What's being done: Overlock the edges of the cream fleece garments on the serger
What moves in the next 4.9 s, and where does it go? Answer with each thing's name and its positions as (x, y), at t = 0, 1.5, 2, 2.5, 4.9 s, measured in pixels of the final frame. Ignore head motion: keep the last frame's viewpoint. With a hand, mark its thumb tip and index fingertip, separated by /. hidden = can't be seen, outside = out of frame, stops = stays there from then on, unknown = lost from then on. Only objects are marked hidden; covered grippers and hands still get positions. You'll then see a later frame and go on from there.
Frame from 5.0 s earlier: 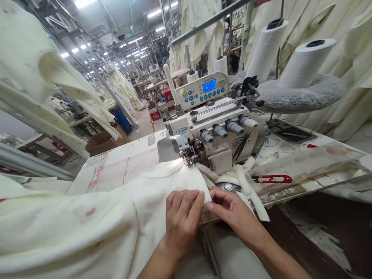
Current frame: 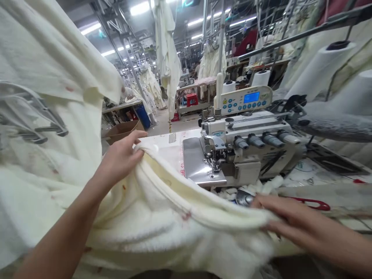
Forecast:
cream fleece garment: (157, 217) (132, 200) (135, 193) (137, 197) (112, 199)
trimmed fleece strip: hidden (231, 168) (231, 168) (231, 168) (252, 188)
left hand: (137, 146)/(144, 132) (207, 166)/(207, 171) (208, 168)/(206, 171) (219, 200)/(224, 188) (262, 200)/(247, 202)
right hand: (265, 228)/(254, 220) (228, 189)/(227, 188) (230, 190)/(235, 198) (223, 205)/(224, 208) unknown

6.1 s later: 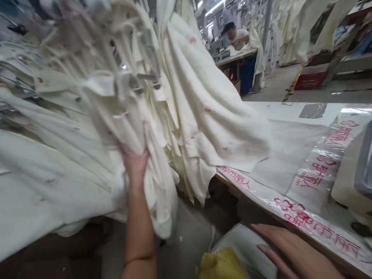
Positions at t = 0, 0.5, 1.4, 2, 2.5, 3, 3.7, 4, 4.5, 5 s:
cream fleece garment: (137, 147) (181, 138) (307, 182) (257, 148) (257, 154) (264, 149) (276, 164) (282, 157) (295, 154) (290, 156)
left hand: (145, 146)/(125, 141) (176, 140)/(162, 130) (300, 95)/(313, 90) outside outside outside unknown
right hand: (265, 252)/(252, 230) (218, 200)/(217, 197) unknown

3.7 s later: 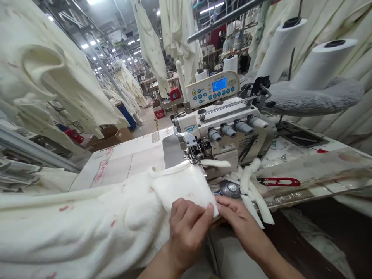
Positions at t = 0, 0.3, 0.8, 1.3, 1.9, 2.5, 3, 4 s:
cream fleece garment: (99, 229) (100, 221) (111, 210) (113, 211) (118, 203) (107, 218) (99, 223) (103, 221)
left hand: (207, 216)/(214, 209) (201, 186)/(203, 174) (192, 174)/(196, 173) (193, 176)/(199, 171) (193, 176)/(203, 165) (204, 207)/(210, 195) (202, 198)/(206, 198) (179, 154)/(177, 154)
right hand: (212, 201)/(206, 211) (206, 198)/(207, 210) (202, 183)/(204, 193) (206, 181)/(202, 171) (208, 179)/(209, 187) (207, 202)/(209, 205) (210, 198)/(210, 207) (210, 183)/(203, 180)

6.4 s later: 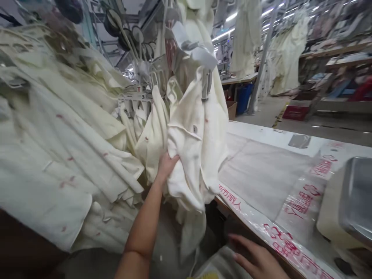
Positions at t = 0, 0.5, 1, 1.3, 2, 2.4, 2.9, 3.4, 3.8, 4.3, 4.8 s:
cream fleece garment: (186, 151) (205, 171) (212, 173) (196, 167) (231, 197) (211, 162) (210, 170) (219, 174) (217, 174) (221, 173) (228, 176)
left hand: (178, 155)/(176, 155) (210, 193)/(196, 170) (188, 195)/(187, 196) (185, 221)/(184, 225) unknown
right hand: (233, 250)/(227, 233) (281, 259)/(264, 242) (304, 256)/(288, 238) (211, 268)/(207, 246) outside unknown

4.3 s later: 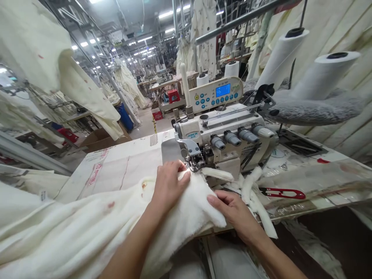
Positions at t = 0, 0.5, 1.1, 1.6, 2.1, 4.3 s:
cream fleece garment: (99, 229) (102, 230) (96, 237) (92, 236) (93, 228) (28, 135)
left hand: (187, 172)/(185, 174) (202, 203)/(203, 188) (209, 221)/(214, 211) (186, 173)/(182, 166) (178, 155)/(175, 153) outside
right hand: (208, 197)/(209, 208) (208, 205)/(206, 202) (217, 215)/(221, 234) (224, 207)/(217, 211) (210, 180)/(204, 179) outside

